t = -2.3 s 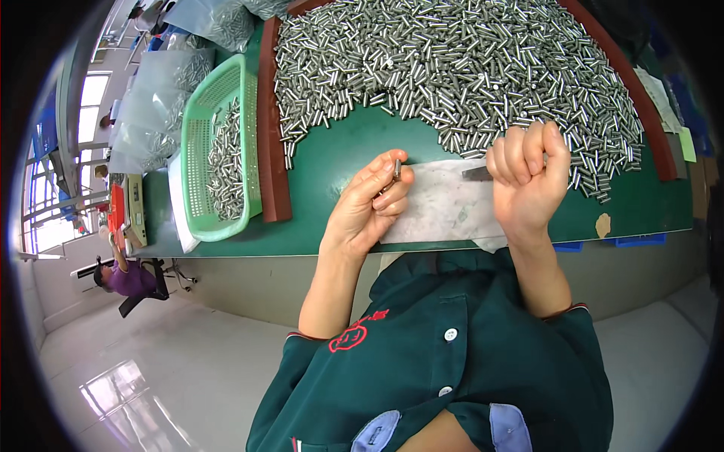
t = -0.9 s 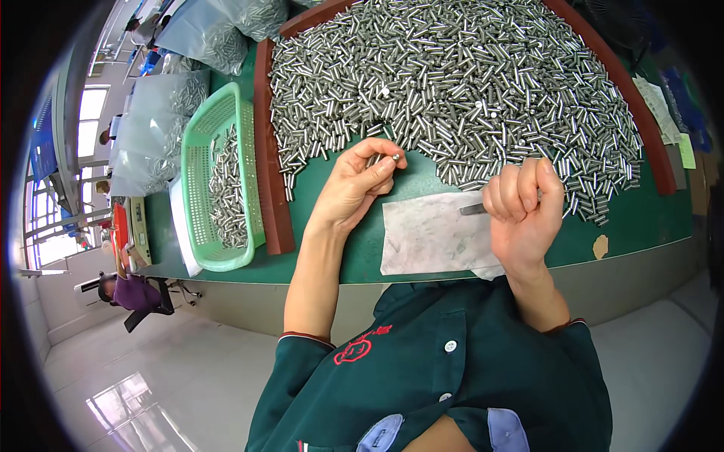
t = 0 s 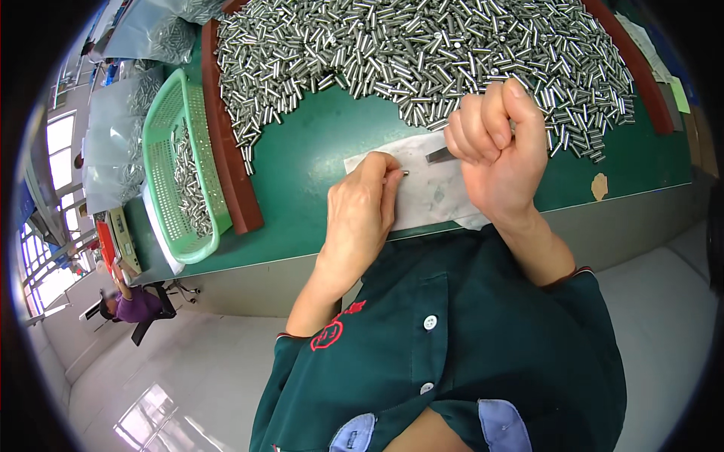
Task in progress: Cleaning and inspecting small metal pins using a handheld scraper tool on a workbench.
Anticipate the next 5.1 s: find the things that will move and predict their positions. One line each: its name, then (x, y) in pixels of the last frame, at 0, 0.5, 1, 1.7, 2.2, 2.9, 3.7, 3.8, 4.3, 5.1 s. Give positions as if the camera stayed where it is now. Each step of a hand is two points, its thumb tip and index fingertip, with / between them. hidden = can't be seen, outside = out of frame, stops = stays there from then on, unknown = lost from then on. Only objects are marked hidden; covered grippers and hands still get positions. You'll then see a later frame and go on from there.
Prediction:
flat metal scraper: (441, 155) (417, 170) hidden hidden (431, 160) (424, 159) (432, 166) (434, 162) (451, 137) hidden
small metal pin: (404, 173) (399, 172) (399, 172) (402, 171) (355, 160) (356, 152) hidden hidden hidden hidden
left hand: (394, 174)/(387, 173) (394, 177)/(385, 175) (395, 176)/(385, 176) (395, 176)/(388, 180) (343, 160)/(354, 156) (340, 145)/(362, 135) (153, 209)/(146, 204) (159, 236)/(148, 234) (312, 120)/(307, 115) (321, 95)/(316, 91)
right hand: (509, 84)/(503, 140) (465, 100)/(462, 157) unknown

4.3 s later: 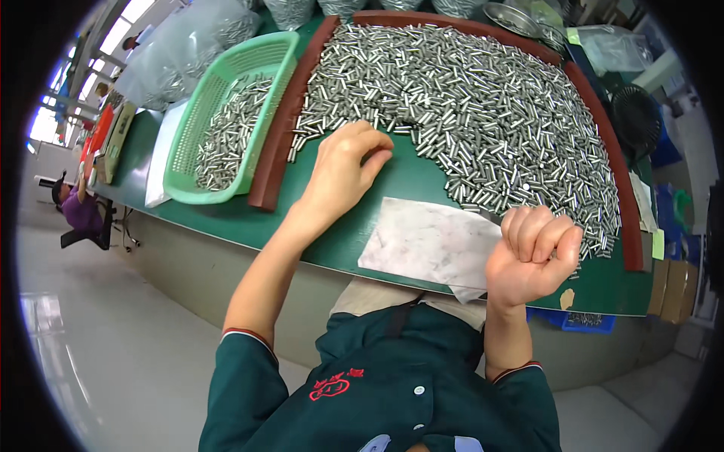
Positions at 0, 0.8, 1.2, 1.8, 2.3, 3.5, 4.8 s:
flat metal scraper: (493, 218) hidden hidden (479, 199) (461, 210) (434, 228) (435, 227)
small metal pin: hidden hidden (399, 130) (393, 187) (393, 195) (411, 233) hidden
left hand: (380, 155)/(379, 149) (394, 141)/(392, 135) (388, 132)/(386, 128) (388, 190)/(390, 182) (389, 200)/(395, 193) (399, 235)/(400, 231) (391, 127)/(391, 125)
right hand: (575, 229)/(537, 256) (554, 150)/(533, 190) (556, 176)/(532, 214) (554, 170)/(532, 214) (534, 180)/(513, 220) (488, 174)/(474, 216) (480, 187)/(468, 229)

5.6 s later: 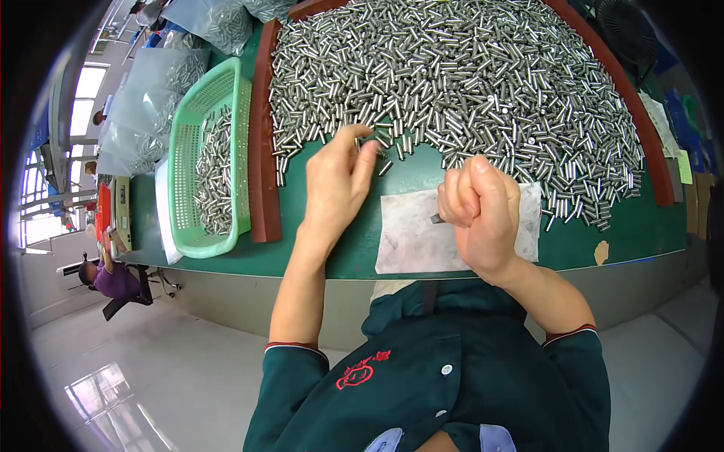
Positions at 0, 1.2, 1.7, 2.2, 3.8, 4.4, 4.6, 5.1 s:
small metal pin: hidden (352, 154) (352, 154) (325, 145) (340, 157) hidden hidden hidden
small metal pin: (385, 168) (385, 168) (385, 168) (385, 168) (385, 168) (384, 166) (375, 161) (372, 160)
left hand: (371, 146)/(365, 139) (341, 161)/(337, 162) (333, 157)/(345, 162) (300, 144)/(317, 150) (330, 148)/(345, 149) (380, 169)/(376, 166) (371, 164)/(370, 164) (369, 162)/(370, 163)

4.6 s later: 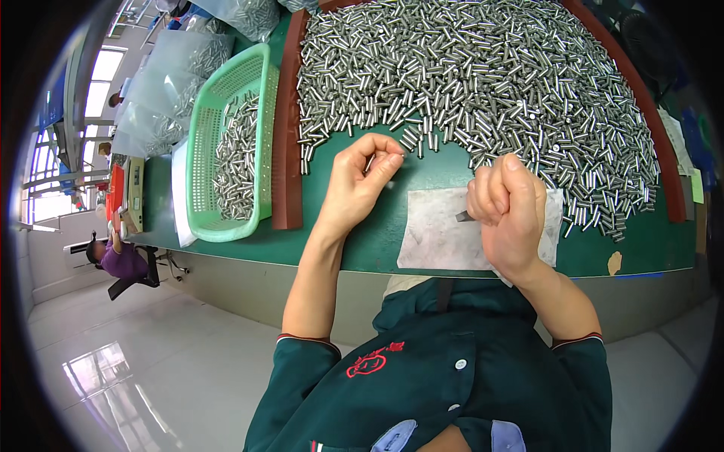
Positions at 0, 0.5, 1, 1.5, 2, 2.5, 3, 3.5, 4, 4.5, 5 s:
small metal pin: (402, 156) (399, 155) (375, 144) (364, 145) (427, 199) (446, 221) (446, 220) (445, 220) (441, 220) (387, 171) hidden
left hand: (397, 159)/(396, 158) (396, 157)/(396, 158) (362, 139)/(370, 142) (356, 144)/(361, 143) (417, 193)/(418, 196) (436, 229)/(431, 227) (435, 227)/(430, 229) (436, 228)/(429, 229) (431, 221)/(427, 221) (366, 154)/(395, 156) (395, 138)/(386, 151)

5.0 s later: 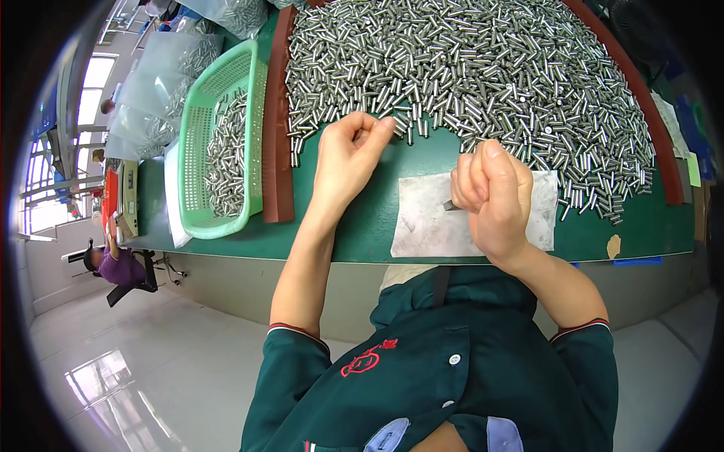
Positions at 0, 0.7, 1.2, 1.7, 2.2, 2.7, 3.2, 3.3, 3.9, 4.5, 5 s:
small metal pin: hidden (382, 130) (382, 131) (394, 143) (431, 211) (425, 215) (426, 215) (426, 214) (424, 212) hidden hidden
left hand: (386, 126)/(377, 139) (377, 131)/(381, 131) (376, 133)/(381, 126) (385, 145)/(397, 142) (424, 213)/(418, 210) (424, 220)/(414, 218) (425, 219)/(415, 220) unknown

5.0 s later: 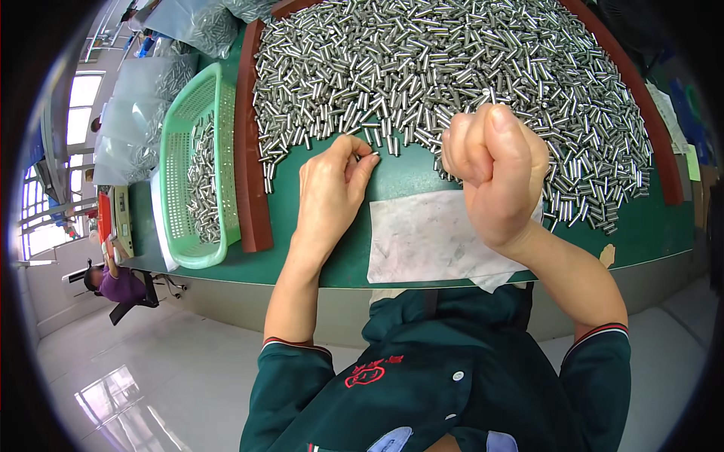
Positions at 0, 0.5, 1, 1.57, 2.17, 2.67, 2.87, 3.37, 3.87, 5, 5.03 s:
flat metal scraper: hidden hidden hidden (438, 187) (413, 230) (411, 228) (411, 227) (422, 214) (433, 200) stops
small metal pin: (374, 154) (362, 152) (372, 158) (396, 203) (400, 226) (400, 225) (400, 226) (402, 225) (368, 219) (349, 200) (345, 205)
left hand: (368, 159)/(358, 156) (353, 152)/(364, 148) (365, 157)/(370, 152) (386, 194)/(391, 200) (397, 231)/(387, 231) (395, 230)/(385, 234) (395, 231)/(385, 235) (397, 231)/(391, 237) (360, 221)/(368, 215) (331, 192)/(352, 191) (325, 188)/(345, 193)
right hand: (490, 115)/(485, 168) (500, 107)/(489, 167) (494, 104)/(489, 164) (485, 103)/(481, 169) (442, 143)/(448, 203) unknown

